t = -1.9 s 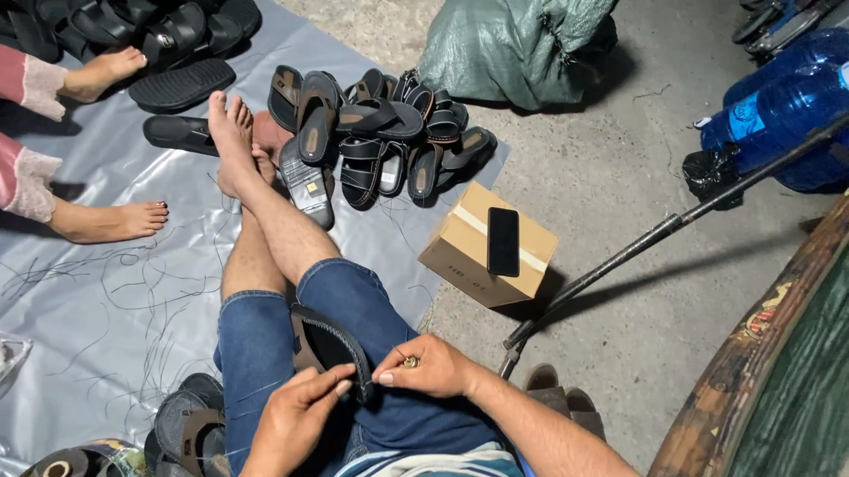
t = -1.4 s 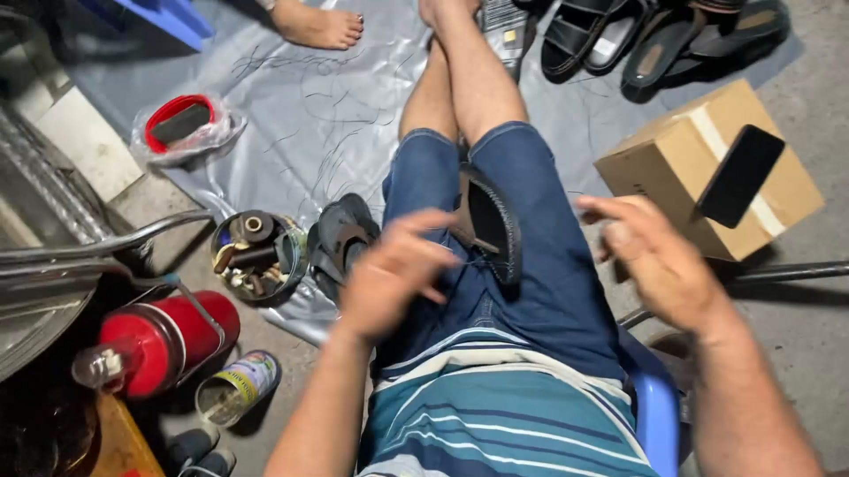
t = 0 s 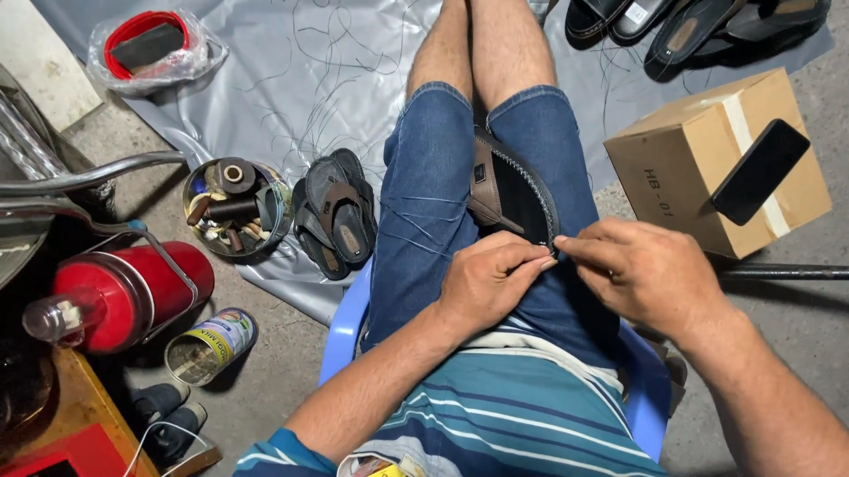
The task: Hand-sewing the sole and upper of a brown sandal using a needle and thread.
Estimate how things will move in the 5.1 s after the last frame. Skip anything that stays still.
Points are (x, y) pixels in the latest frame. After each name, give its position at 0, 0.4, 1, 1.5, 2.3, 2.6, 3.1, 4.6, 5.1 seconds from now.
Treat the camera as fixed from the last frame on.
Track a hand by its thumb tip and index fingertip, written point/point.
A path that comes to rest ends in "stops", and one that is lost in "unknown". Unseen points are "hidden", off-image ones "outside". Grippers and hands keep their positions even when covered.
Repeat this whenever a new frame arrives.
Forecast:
brass-handled sewing awl: (562, 246) (549, 261) (553, 262) (623, 266) (812, 215) (597, 262) (606, 259) (555, 244) (543, 255)
pale sewing thread: (422, 231) (519, 272) (432, 221) (560, 263) (569, 255) (547, 258) (550, 257) (425, 220) (513, 273)
left hand: (542, 262)/(542, 255) (487, 308)/(490, 299) (520, 268)/(549, 247) (519, 266)/(545, 241) (502, 269)/(513, 253) (493, 297)/(510, 303) (528, 254)/(535, 232) (538, 259)/(541, 252) (494, 297)/(500, 292)
right hand: (586, 262)/(563, 242) (577, 290)/(557, 261) (596, 301)/(564, 265) (582, 274)/(576, 267) (757, 199)/(773, 171) (564, 264)/(558, 257) (575, 272)/(570, 269) (586, 256)/(561, 239) (573, 281)/(553, 254)

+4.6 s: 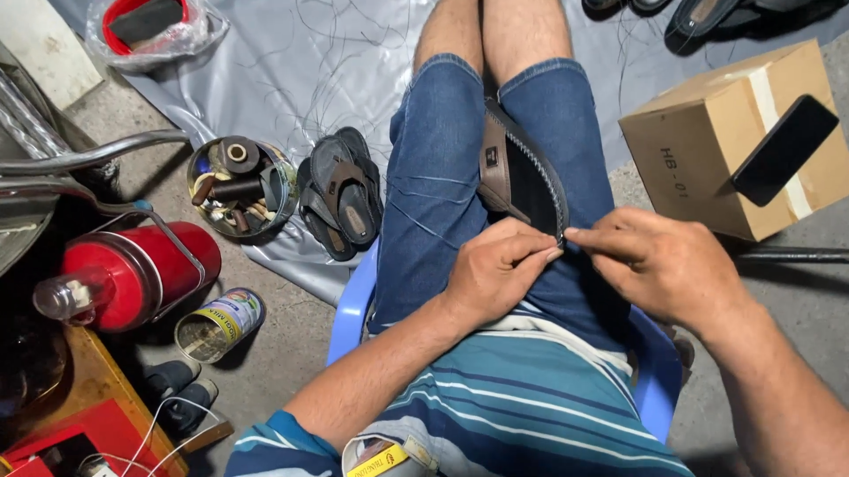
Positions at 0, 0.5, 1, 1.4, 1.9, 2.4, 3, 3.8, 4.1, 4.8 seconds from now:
brass-handled sewing awl: (568, 238) (554, 250) (579, 245) (572, 247) (555, 250) (560, 255) (558, 251) (631, 271) (645, 251) (755, 219)
pale sewing thread: (431, 212) (523, 270) (440, 210) (449, 212) (441, 210) (436, 218) (434, 218) (574, 258) (540, 251) (554, 257)
left hand: (549, 254)/(552, 247) (502, 294)/(509, 288) (537, 270)/(561, 239) (526, 260)/(521, 243) (531, 270)/(527, 260) (539, 271)/(536, 262) (528, 256)/(518, 249) (537, 260)/(565, 233) (520, 279)/(529, 217) (493, 267)/(510, 250)
right hand: (600, 251)/(574, 233) (585, 277)/(565, 249) (608, 274)/(584, 245) (614, 278)/(581, 248) (597, 278)/(567, 250) (597, 278)/(569, 251) (588, 273)/(574, 252) (596, 287)/(591, 252) (604, 260)/(592, 260) (725, 201)/(729, 160)

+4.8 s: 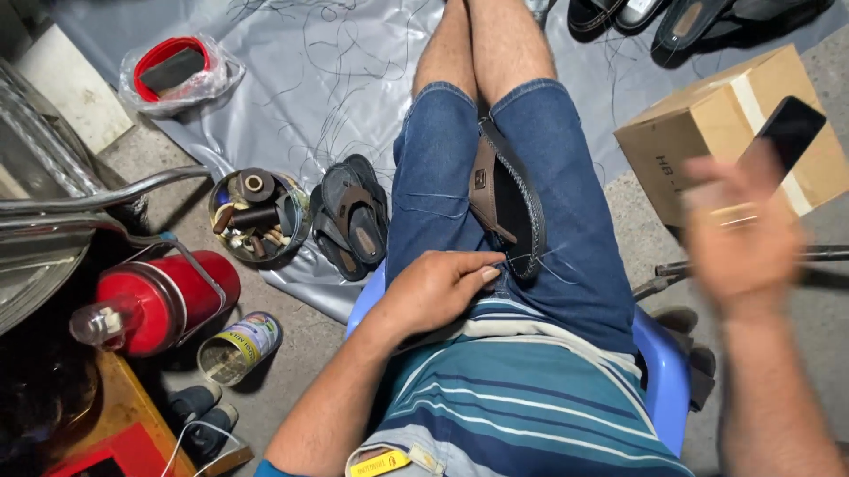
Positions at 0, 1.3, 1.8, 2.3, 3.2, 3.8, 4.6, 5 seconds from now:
brass-handled sewing awl: (732, 216) (589, 244) (546, 254) (545, 247) (553, 249) (546, 257) (620, 277) (617, 262)
pale sewing thread: (544, 262) (458, 230) (431, 220) (425, 218) (424, 222) (433, 210) (575, 258) (523, 269)
left hand: (485, 273)/(502, 258) (363, 211)/(359, 213) (524, 273)/(520, 252) (527, 264)/(527, 256) (537, 269)/(538, 260) (503, 288)/(506, 287) (528, 266)/(554, 241) (505, 303)/(513, 239)
right hand: (702, 201)/(702, 162) (599, 265)/(561, 235) (591, 274)/(550, 253) (579, 271)/(555, 243) (587, 267)/(559, 248) (582, 286)/(558, 256) (616, 293)/(600, 245) (572, 277)/(564, 276)

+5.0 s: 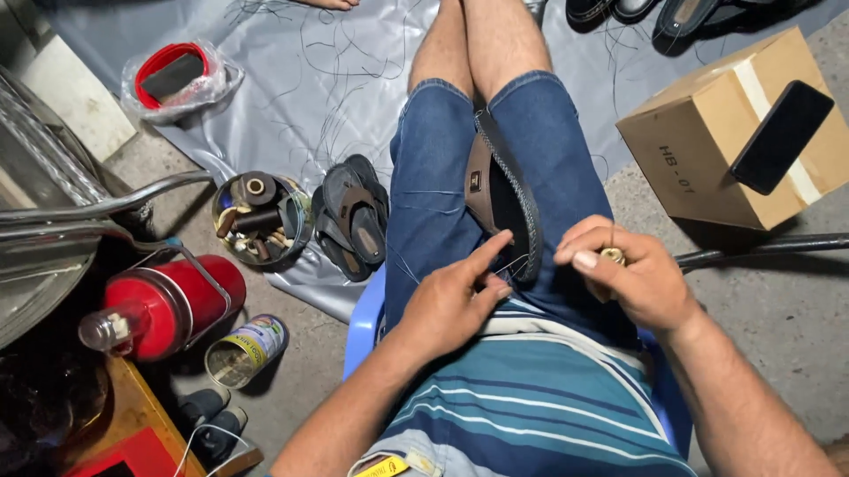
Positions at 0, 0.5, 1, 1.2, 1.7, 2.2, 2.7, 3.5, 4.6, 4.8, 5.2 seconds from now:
brass-handled sewing awl: (612, 254) (712, 241) (578, 268) (588, 258) (599, 262) (563, 251) (539, 247) (542, 251) (598, 251) (607, 274) (584, 262)
brown sandal with black stitched sole: (503, 195) (499, 202) (493, 200) (490, 194) (497, 190) (498, 197) (495, 184) (499, 187) (493, 189) (493, 190) (496, 179)
pale sewing thread: (517, 265) (564, 249) (524, 268) (531, 262) (533, 258) (449, 248) (420, 215) (420, 220) (558, 251) (550, 260) (538, 267)
left hand: (501, 300)/(507, 236) (476, 267)/(486, 248) (499, 292)/(506, 283) (483, 310)/(506, 305) (509, 257)/(515, 239) (297, 222)/(273, 199) (516, 264)/(514, 255) (523, 266)/(525, 259) (519, 259)/(541, 234) (512, 258)/(537, 234) (528, 270)/(533, 231)
right hand: (566, 272)/(559, 271) (755, 176)/(756, 201) (553, 268)/(546, 255) (556, 274)/(547, 258) (567, 274)/(561, 272) (591, 269)/(556, 242) (580, 265)/(545, 246) (569, 263)/(545, 245) (633, 280)/(596, 251) (593, 282)/(570, 253) (557, 279)/(554, 274)

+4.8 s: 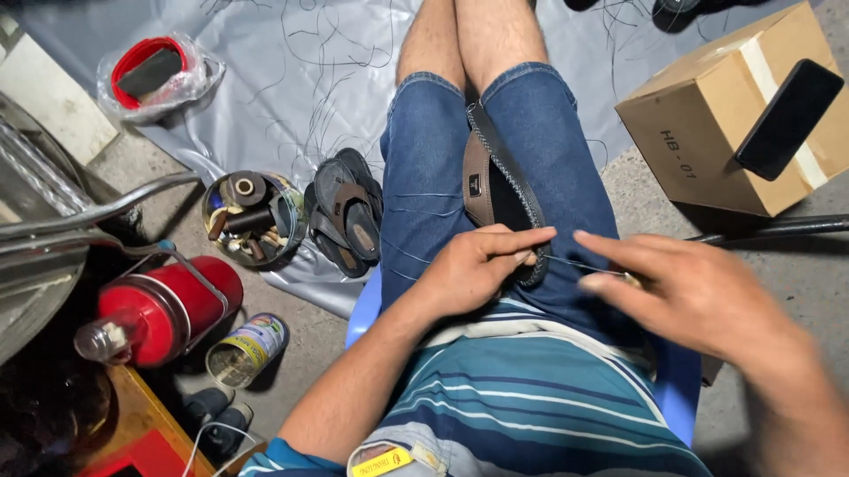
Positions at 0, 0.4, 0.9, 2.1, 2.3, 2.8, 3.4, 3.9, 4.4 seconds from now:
brass-handled sewing awl: (624, 277) (598, 263) (606, 250) (587, 249) (603, 252) (608, 243) (607, 253) (601, 246) (613, 265)
pale sewing thread: (562, 261) (549, 268) (550, 249) (530, 254) (525, 254) (489, 240) (454, 242) (531, 249) (545, 260)
left hand: (523, 260)/(550, 234) (540, 272)/(547, 231) (542, 259)/(542, 243) (494, 295)/(510, 296) (440, 255)/(474, 259) (347, 215)/(374, 212) (356, 216)/(333, 223) (504, 323)/(516, 320) (521, 260)/(530, 239)
right hand: (609, 285)/(584, 253) (569, 280)/(565, 274) (564, 256)/(562, 245) (560, 252)/(553, 238) (568, 266)/(559, 253) (571, 252)/(562, 240) (565, 247)/(558, 236) (561, 250)/(554, 244) (571, 262)/(563, 249)

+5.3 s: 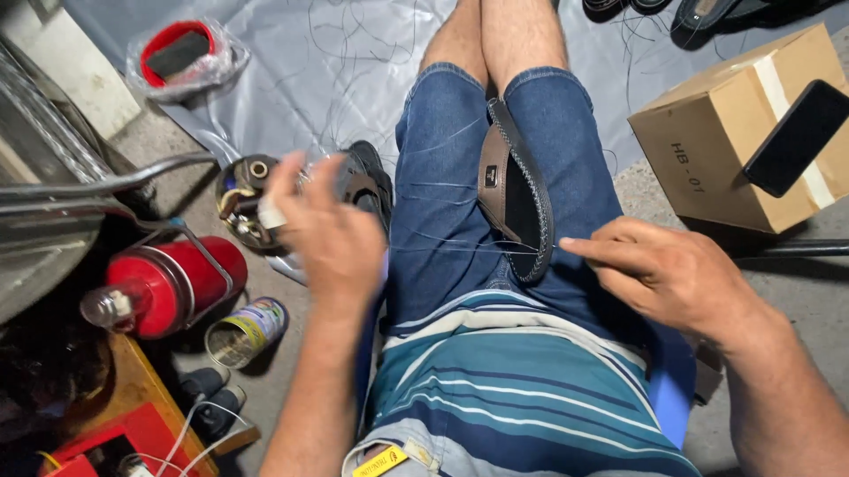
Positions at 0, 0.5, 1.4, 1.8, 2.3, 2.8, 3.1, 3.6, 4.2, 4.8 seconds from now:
brass-handled sewing awl: (573, 252) (553, 246) (559, 248) (555, 246) (556, 247) (586, 251) (621, 267) (592, 260) (628, 249) (602, 247)
brown sandal with black stitched sole: (513, 189) (514, 179) (515, 179) (513, 178) (506, 173) (510, 177) stops
pale sewing thread: (458, 246) (437, 203) (433, 203) (433, 195) (428, 196) (563, 249) (555, 252) (513, 253) (550, 251) (539, 250)
left hand: (352, 216)/(345, 161) (536, 264)/(530, 253) (540, 264)/(538, 257) (538, 266)/(539, 259) (530, 270)/(540, 267) (530, 253)/(557, 231) (525, 251)/(554, 232) (502, 284)/(509, 216) (504, 268)/(515, 257) (518, 264)/(533, 243)
right hand: (609, 274)/(568, 247) (599, 263)/(560, 246) (595, 273)/(567, 243) (583, 262)/(562, 243) (585, 272)/(558, 246) (636, 282)/(599, 241) (592, 275)/(584, 252) (560, 268)/(542, 261) (633, 228)/(631, 196) (569, 255)/(563, 251)

